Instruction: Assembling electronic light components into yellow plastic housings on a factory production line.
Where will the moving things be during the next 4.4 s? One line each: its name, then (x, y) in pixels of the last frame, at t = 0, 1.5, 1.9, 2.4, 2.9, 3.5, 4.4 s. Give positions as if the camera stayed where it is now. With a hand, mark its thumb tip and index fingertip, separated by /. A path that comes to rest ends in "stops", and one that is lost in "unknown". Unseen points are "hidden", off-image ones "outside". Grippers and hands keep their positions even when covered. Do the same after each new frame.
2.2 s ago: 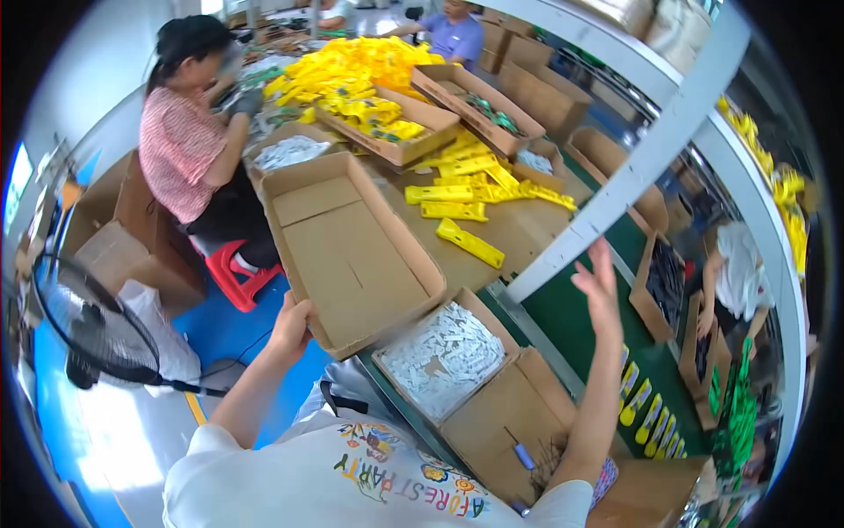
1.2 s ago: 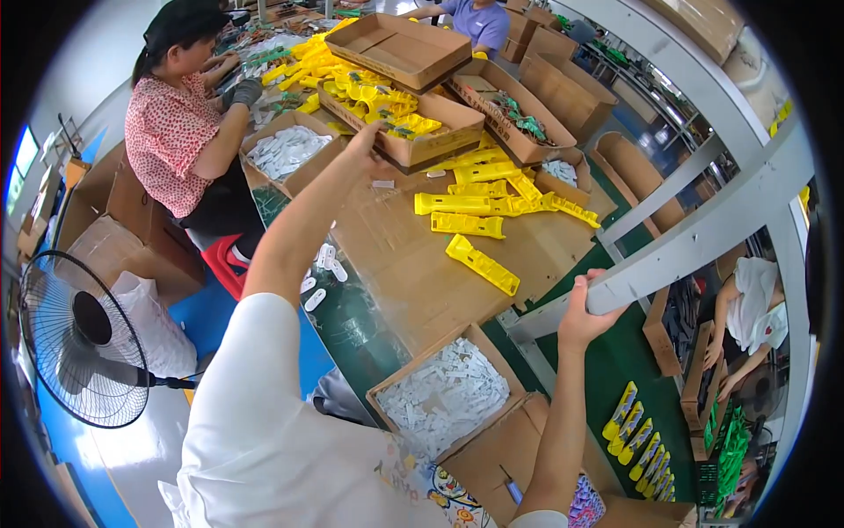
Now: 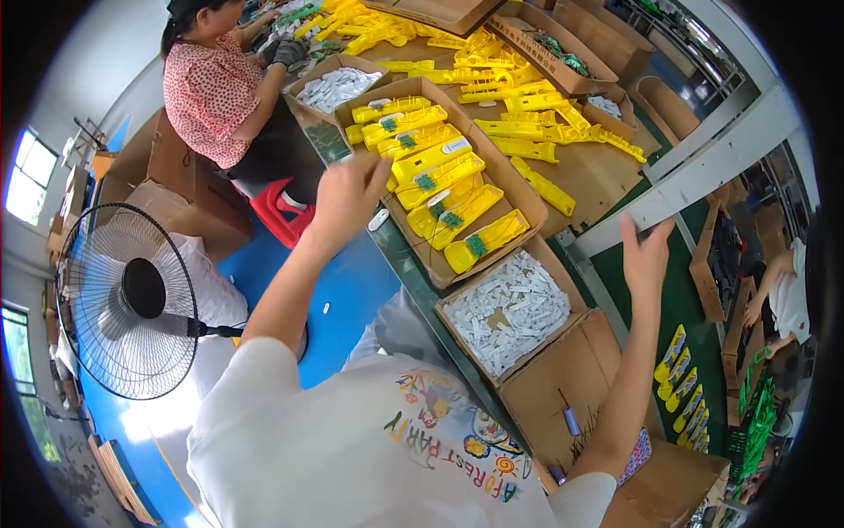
yellow plastic housing: (487, 240) (546, 346) (528, 337) (523, 362) (465, 323) (469, 312) (620, 325)
yellow plastic housing: (467, 215) (489, 237) stops
purple battery with wire: (571, 421) (571, 421) (562, 395) (546, 352) (517, 331) (478, 303) (637, 321)
left hand: (390, 167)/(376, 180) (538, 366)/(556, 341) (525, 363)/(548, 340) (521, 381)/(546, 359) (466, 336)/(487, 307) (466, 310)/(491, 301) (501, 257)/(504, 252)
right hand: (632, 215)/(662, 202) (562, 360)/(567, 366) (546, 400)/(557, 391) (527, 390)/(537, 355) (453, 346)/(469, 297) (529, 292)/(531, 285) (668, 303)/(667, 285)

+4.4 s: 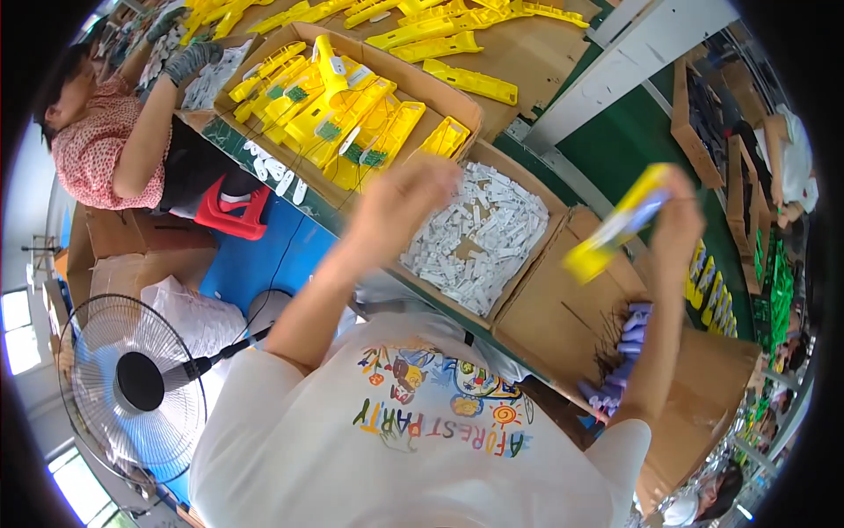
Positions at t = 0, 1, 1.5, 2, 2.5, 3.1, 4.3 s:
yellow plastic housing: (620, 222) (682, 272) stops
yellow plastic housing: (438, 148) (521, 251) (514, 269) (524, 298) (391, 220) (455, 256) (672, 244)
yellow plastic housing: (392, 141) (392, 141) (392, 141) (392, 141) (392, 141) (392, 141) (416, 142)
purple battery with wire: (638, 215) (687, 264) stops
purple battery with wire: hidden hidden hidden (545, 270) (395, 192) (472, 237) (677, 235)
left hand: (449, 184)/(454, 174) (510, 291)/(530, 243) (521, 304)/(530, 277) (527, 324)/(543, 279) (388, 240)/(400, 198) (448, 267)/(460, 248) (446, 167)/(442, 150)
right hand: (670, 192)/(666, 171) (549, 266)/(566, 260) (632, 323)/(635, 316) (536, 327)/(525, 306) (473, 216)/(465, 206) (505, 204)/(503, 191) (536, 248)/(524, 223)

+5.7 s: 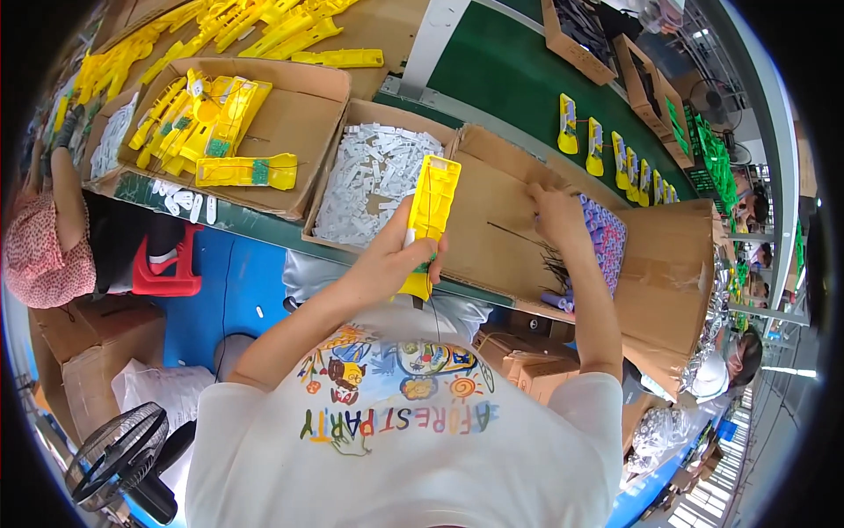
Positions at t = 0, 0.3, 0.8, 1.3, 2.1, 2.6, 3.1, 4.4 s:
yellow plastic housing: (427, 224) (441, 230) (441, 218) (416, 197) (279, 199) (339, 213) (358, 214) (425, 234)
purple battery with wire: hidden (541, 215) (480, 171) (468, 192) (270, 184) (341, 192) (359, 194) (436, 215)
small white plastic clip: hidden hidden hidden hidden hidden (364, 158) (363, 160) (436, 161)
left hand: (434, 247)/(442, 206) (444, 251)/(457, 206) (452, 238)/(452, 200) (426, 232)/(413, 179) (295, 219)/(279, 172) (345, 211)/(340, 188) (362, 209)/(363, 189) (439, 231)/(453, 195)
right hand: (538, 205)/(531, 186) (542, 216)/(537, 205) (486, 195)/(488, 196) (463, 205)/(460, 216) (367, 173)/(360, 167) (372, 156)/(367, 154) (372, 146)/(377, 139) (448, 169)/(437, 159)

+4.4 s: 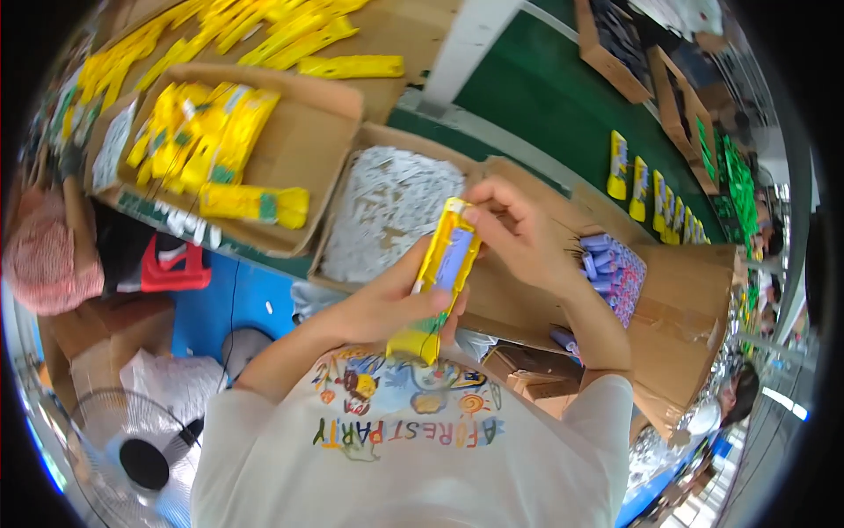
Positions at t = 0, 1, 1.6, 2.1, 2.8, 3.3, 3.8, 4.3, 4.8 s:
yellow plastic housing: (439, 280) (614, 176) stops
yellow plastic housing: (255, 205) (457, 206) (433, 223) (448, 244) (412, 261) (316, 247) (354, 251) (425, 241) (596, 155)
yellow plastic housing: hidden hidden hidden hidden hidden (206, 149) (206, 149) (206, 149) (200, 128)
purple battery with wire: (452, 259) (616, 167) stops
purple battery with wire: hidden hidden hidden hidden (427, 218) (311, 220) (358, 224) (440, 223) (599, 146)
left hand: (454, 299)/(472, 249) (452, 198)/(501, 181) (443, 269)/(448, 198) (454, 271)/(464, 232) (408, 279)/(417, 233) (317, 267)/(323, 215) (353, 256)/(359, 231) (393, 257)/(397, 212) (231, 152)/(201, 139)
right hand: (469, 219)/(458, 205) (450, 281)/(431, 288) (468, 261)/(472, 252) (512, 279)/(512, 268) (425, 283)/(399, 258) (381, 199)/(386, 191) (390, 173)/(394, 158) (452, 176)/(441, 164) (608, 96)/(610, 78)

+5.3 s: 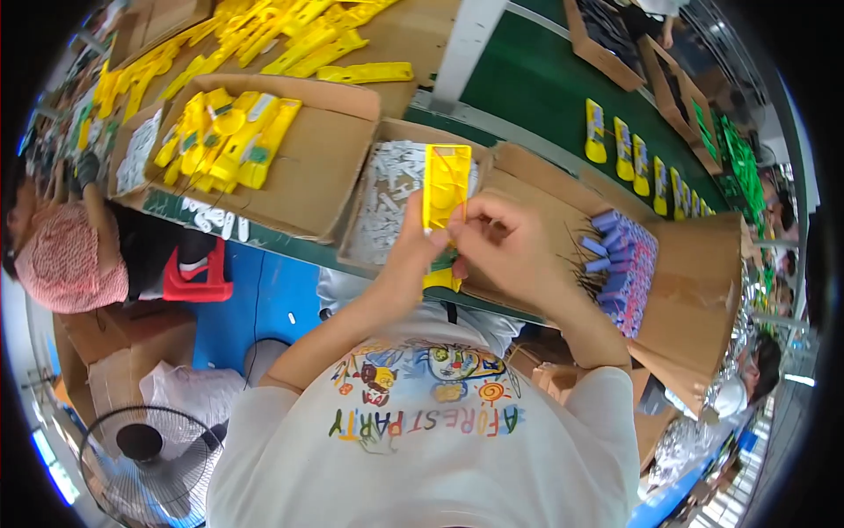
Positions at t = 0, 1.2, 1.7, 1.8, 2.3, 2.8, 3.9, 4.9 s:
yellow plastic housing: (444, 214) (334, 224) (373, 248) (387, 246) (462, 218) (580, 124) stops
yellow plastic housing: (268, 143) (268, 143) (268, 143) (268, 143) (268, 143) (276, 142) (427, 206) (485, 241)
purple battery with wire: hidden (329, 202) (382, 229) (397, 226) (478, 193) (583, 116) stops
small white plastic clip: hidden (388, 146) (415, 177) (406, 178) hidden hidden hidden hidden
left hand: (445, 237)/(455, 198) (353, 242)/(350, 202) (367, 261)/(385, 220) (387, 244)/(400, 231) (389, 216)/(402, 192) (262, 156)/(258, 132) (432, 257)/(440, 196) (476, 280)/(483, 235)
right hand: (453, 238)/(454, 228) (408, 181)/(385, 161) (420, 182)/(416, 168) (419, 189)/(414, 175) (481, 148)/(471, 140) (597, 75)/(596, 67) (457, 206)/(455, 200) (480, 245)/(503, 242)

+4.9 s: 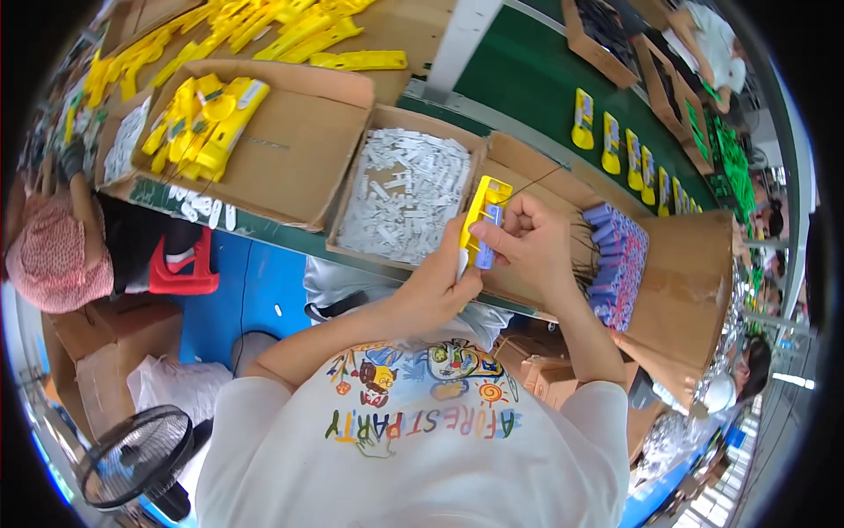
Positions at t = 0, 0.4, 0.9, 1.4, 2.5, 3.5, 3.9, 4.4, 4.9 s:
yellow plastic housing: (480, 231) (385, 213) (382, 210) (353, 214) (513, 126) (570, 108) stops
yellow plastic housing: (232, 125) (232, 125) (232, 125) (232, 125) (232, 125) (374, 157) (434, 193) (456, 208) (447, 229)
purple battery with wire: (488, 236) (382, 195) (380, 192) (345, 188) (530, 106) (573, 100) stops
left hand: (469, 271)/(477, 224) (398, 228)/(393, 206) (379, 217)/(388, 200) (347, 208)/(361, 199) (363, 174)/(373, 149) (371, 177)/(367, 129) (425, 206)/(437, 173) (475, 222)/(474, 189) (458, 253)/(469, 214)
right hand: (475, 235)/(498, 233) (369, 182)/(392, 183) (421, 162)/(438, 177) (395, 174)/(402, 168) (547, 76)/(535, 67) (439, 214)/(412, 209) (443, 207)/(442, 198) (477, 238)/(483, 237) (589, 228)/(597, 217)

